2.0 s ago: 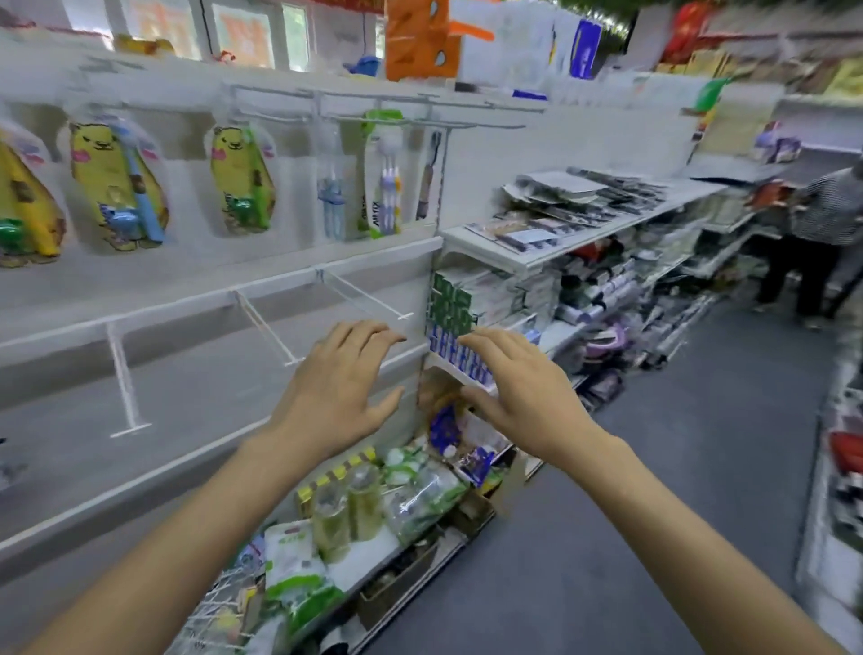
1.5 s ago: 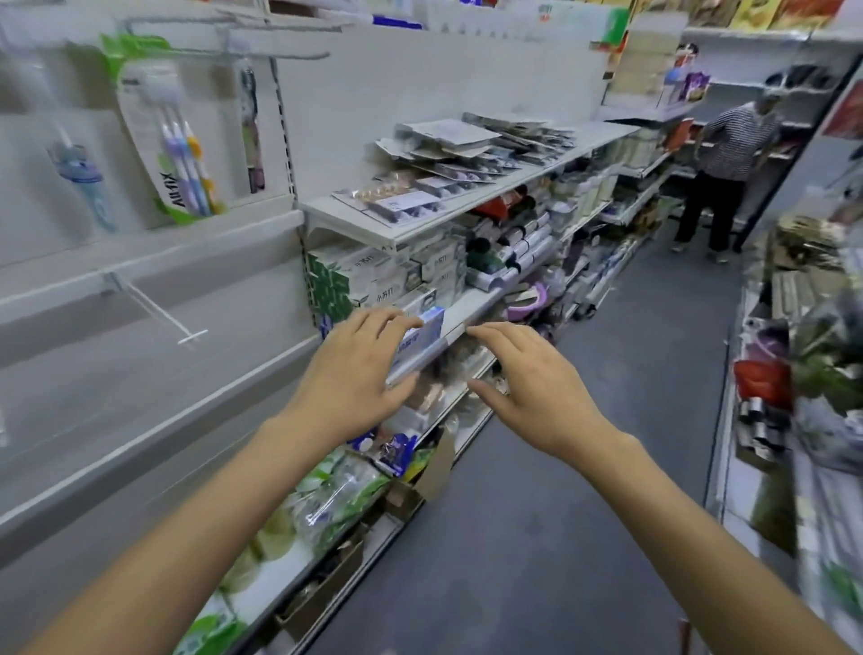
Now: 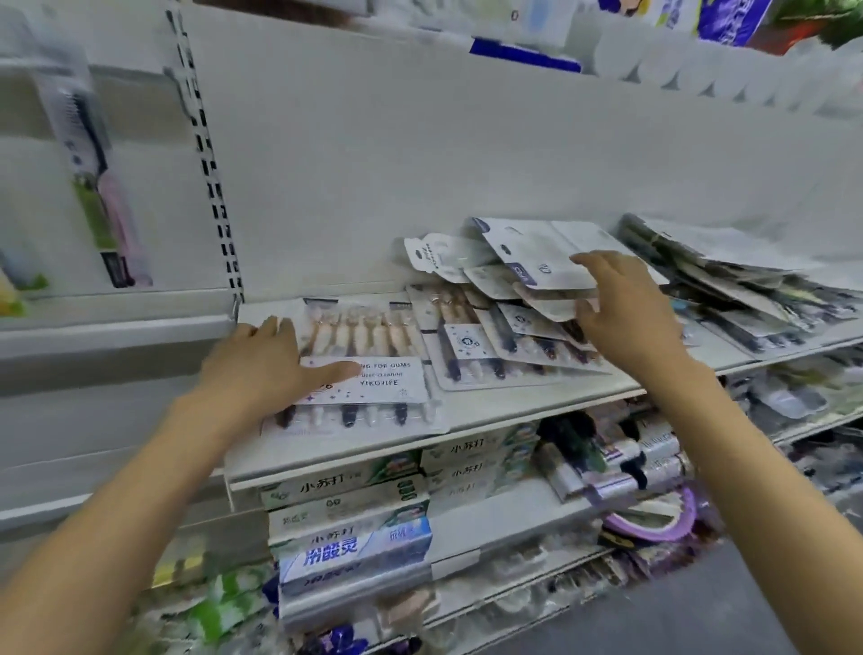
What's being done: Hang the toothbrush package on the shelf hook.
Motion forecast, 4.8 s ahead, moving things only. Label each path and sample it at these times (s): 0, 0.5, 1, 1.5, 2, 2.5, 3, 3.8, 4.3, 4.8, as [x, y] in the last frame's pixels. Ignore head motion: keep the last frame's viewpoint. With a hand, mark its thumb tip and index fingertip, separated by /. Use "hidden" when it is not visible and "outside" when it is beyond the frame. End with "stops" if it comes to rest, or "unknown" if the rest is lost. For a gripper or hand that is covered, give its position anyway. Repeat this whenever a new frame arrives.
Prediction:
white six-pack of toothbrushes: [357, 365] [319, 383] [220, 371] outside hidden hidden hidden hidden hidden hidden
white six-pack of toothbrushes: [564, 253] [581, 242] [525, 177] [328, 205] hidden hidden hidden hidden hidden hidden
left hand: [362, 367]/[291, 336] [290, 376]/[222, 363] [151, 372]/[132, 347] outside unknown
right hand: [589, 306]/[579, 263] [567, 265]/[543, 233] [576, 208]/[543, 171] [412, 223]/[405, 227] outside unknown

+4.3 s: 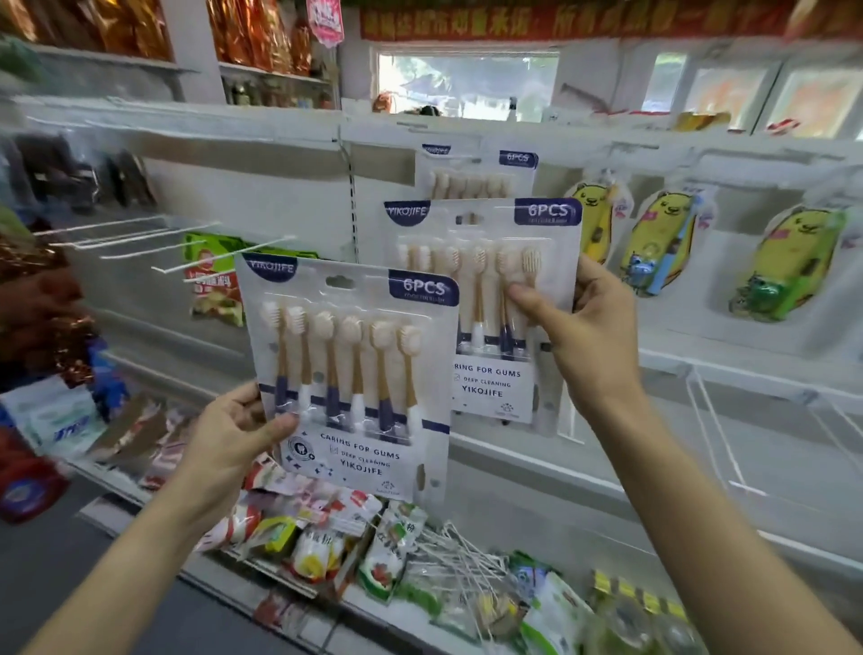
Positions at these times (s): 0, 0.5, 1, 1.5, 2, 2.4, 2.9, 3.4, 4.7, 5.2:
white six-pack of toothbrushes: [353, 378] [362, 404] [385, 403] [401, 409] [414, 409] [419, 411] [429, 350] [462, 317] [474, 264] [486, 250]
white six-pack of toothbrushes: [483, 308] [324, 224] [348, 207] [418, 200] [424, 200] [431, 195] [431, 195] [431, 195] hidden hidden
left hand: [303, 434]/[301, 383] [242, 423]/[270, 381] [255, 403]/[287, 370] [286, 385]/[306, 362] [307, 388]/[328, 363] [323, 392]/[329, 370] [334, 344]/[340, 326] [347, 357]/[348, 326] [384, 293]/[382, 273] [414, 273]/[412, 261]
right hand: [512, 288]/[523, 262] [442, 230]/[456, 210] [452, 214]/[465, 200] [482, 205]/[492, 197] [483, 205]/[493, 203] [499, 240]/[528, 220] [445, 256]/[443, 247] [467, 244]/[478, 217] [483, 198]/[494, 182] [499, 187]/[507, 177]

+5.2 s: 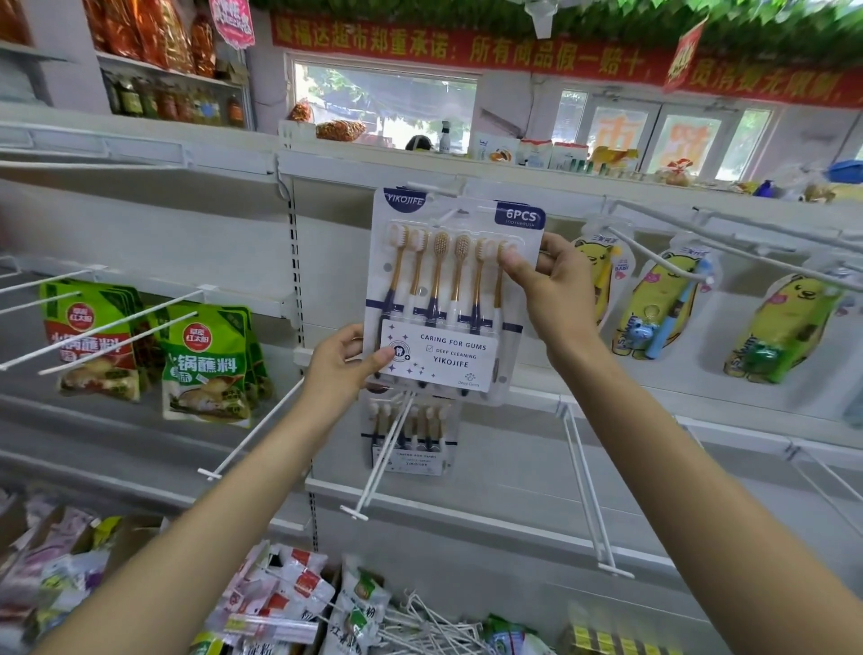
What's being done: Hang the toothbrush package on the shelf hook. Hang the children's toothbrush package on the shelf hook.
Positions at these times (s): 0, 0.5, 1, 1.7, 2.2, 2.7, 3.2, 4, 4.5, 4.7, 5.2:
white six-pack of toothbrushes: [449, 293] [446, 281] [465, 304] stops
left hand: [393, 351]/[388, 334] [394, 349]/[382, 354] [454, 454]/[454, 418] outside outside outside outside outside outside outside outside
right hand: [506, 251]/[511, 237] [504, 274]/[521, 273] [587, 447]/[590, 417] outside outside outside outside outside outside outside outside

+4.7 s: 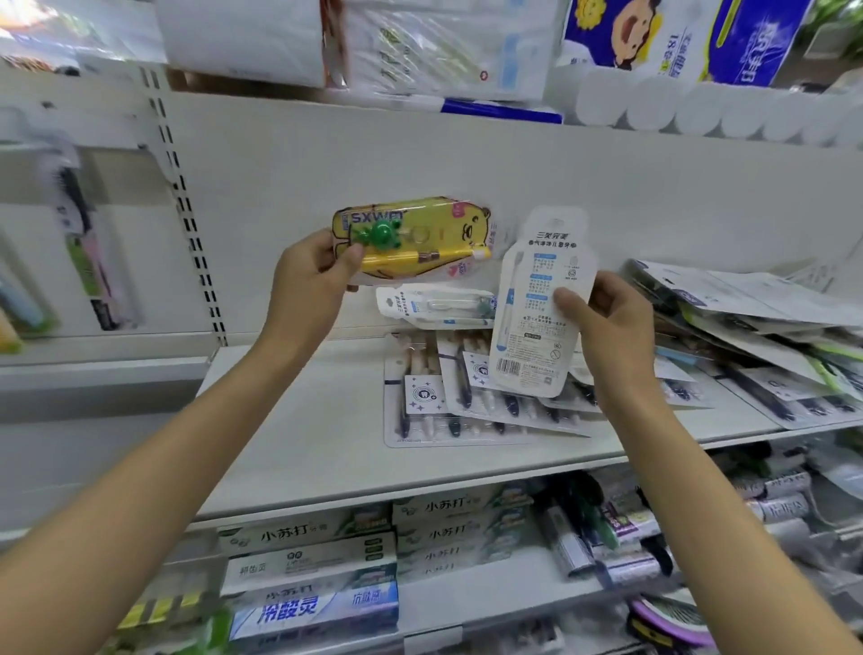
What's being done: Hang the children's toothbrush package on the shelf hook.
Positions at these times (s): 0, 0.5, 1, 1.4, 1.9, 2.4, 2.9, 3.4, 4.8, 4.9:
yellow children's toothbrush in bear package: [415, 239] [315, 299] [121, 396] outside hidden hidden hidden hidden outside outside
green children's toothbrush in bear package: [542, 303] [462, 317] [305, 370] outside outside hidden outside outside outside outside
left hand: [356, 246]/[371, 241] [292, 350]/[277, 325] [130, 480]/[124, 408] outside unknown
right hand: [562, 293]/[561, 281] [478, 289]/[471, 289] [318, 339]/[298, 307] outside unknown

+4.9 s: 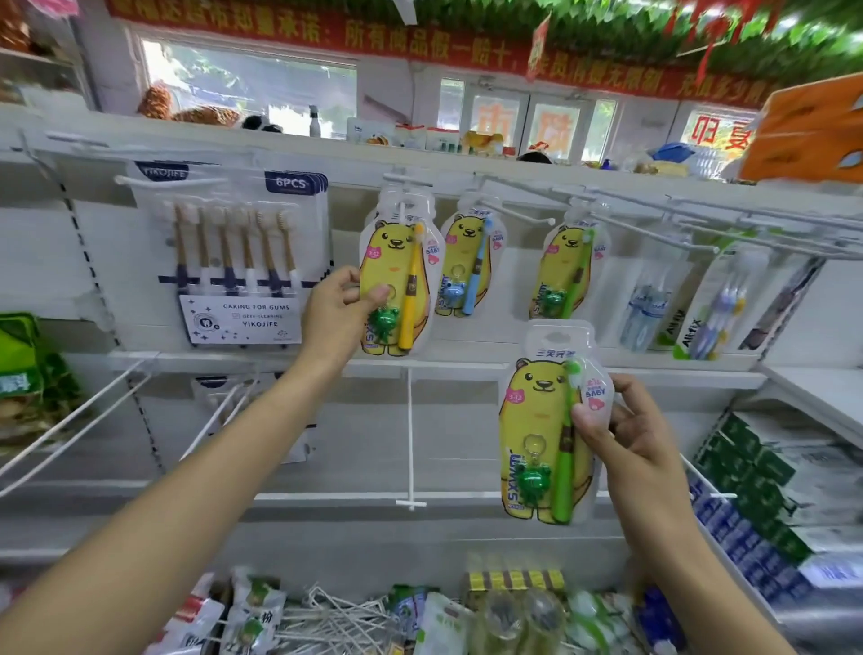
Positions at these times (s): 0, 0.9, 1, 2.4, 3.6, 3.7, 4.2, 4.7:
green children's toothbrush in bear package: [553, 423] [681, 390] [697, 382] [621, 302] [572, 275] stops
left hand: [385, 285]/[379, 286] [461, 336]/[431, 288] [531, 350]/[518, 329] [605, 370]/[602, 351] [552, 358]/[543, 355] [570, 366]/[560, 351] [740, 484]/[730, 425] outside
right hand: [577, 408]/[574, 385] [721, 379]/[718, 354] [744, 374]/[736, 348] [652, 290]/[651, 284] [617, 328]/[617, 316] [635, 352]/[632, 334] [818, 506]/[810, 455] outside

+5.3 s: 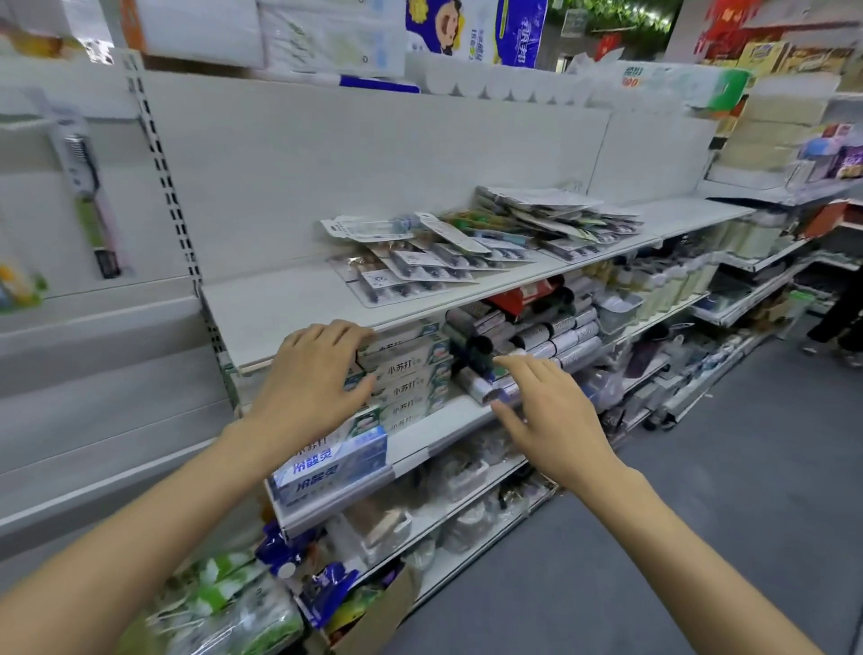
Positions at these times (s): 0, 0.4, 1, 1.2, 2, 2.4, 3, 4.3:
children's toothbrush package with white back: [367, 228] [367, 228] [367, 229] [369, 227] [332, 205] [343, 259] [149, 424] outside
green children's toothbrush in bear package: [452, 232] [452, 232] [438, 229] [437, 228] [445, 198] [394, 226] [247, 289] outside
left hand: [378, 373]/[372, 331] [382, 282]/[381, 252] [356, 233]/[313, 233] [357, 235]/[345, 231] [305, 172]/[298, 161] [312, 219]/[299, 202] [101, 414]/[28, 377] unknown
right hand: [495, 401]/[498, 360] [491, 304]/[497, 277] [442, 237]/[455, 228] [441, 235]/[454, 235] [464, 196]/[461, 194] [417, 218]/[417, 221] [277, 292]/[278, 281] outside

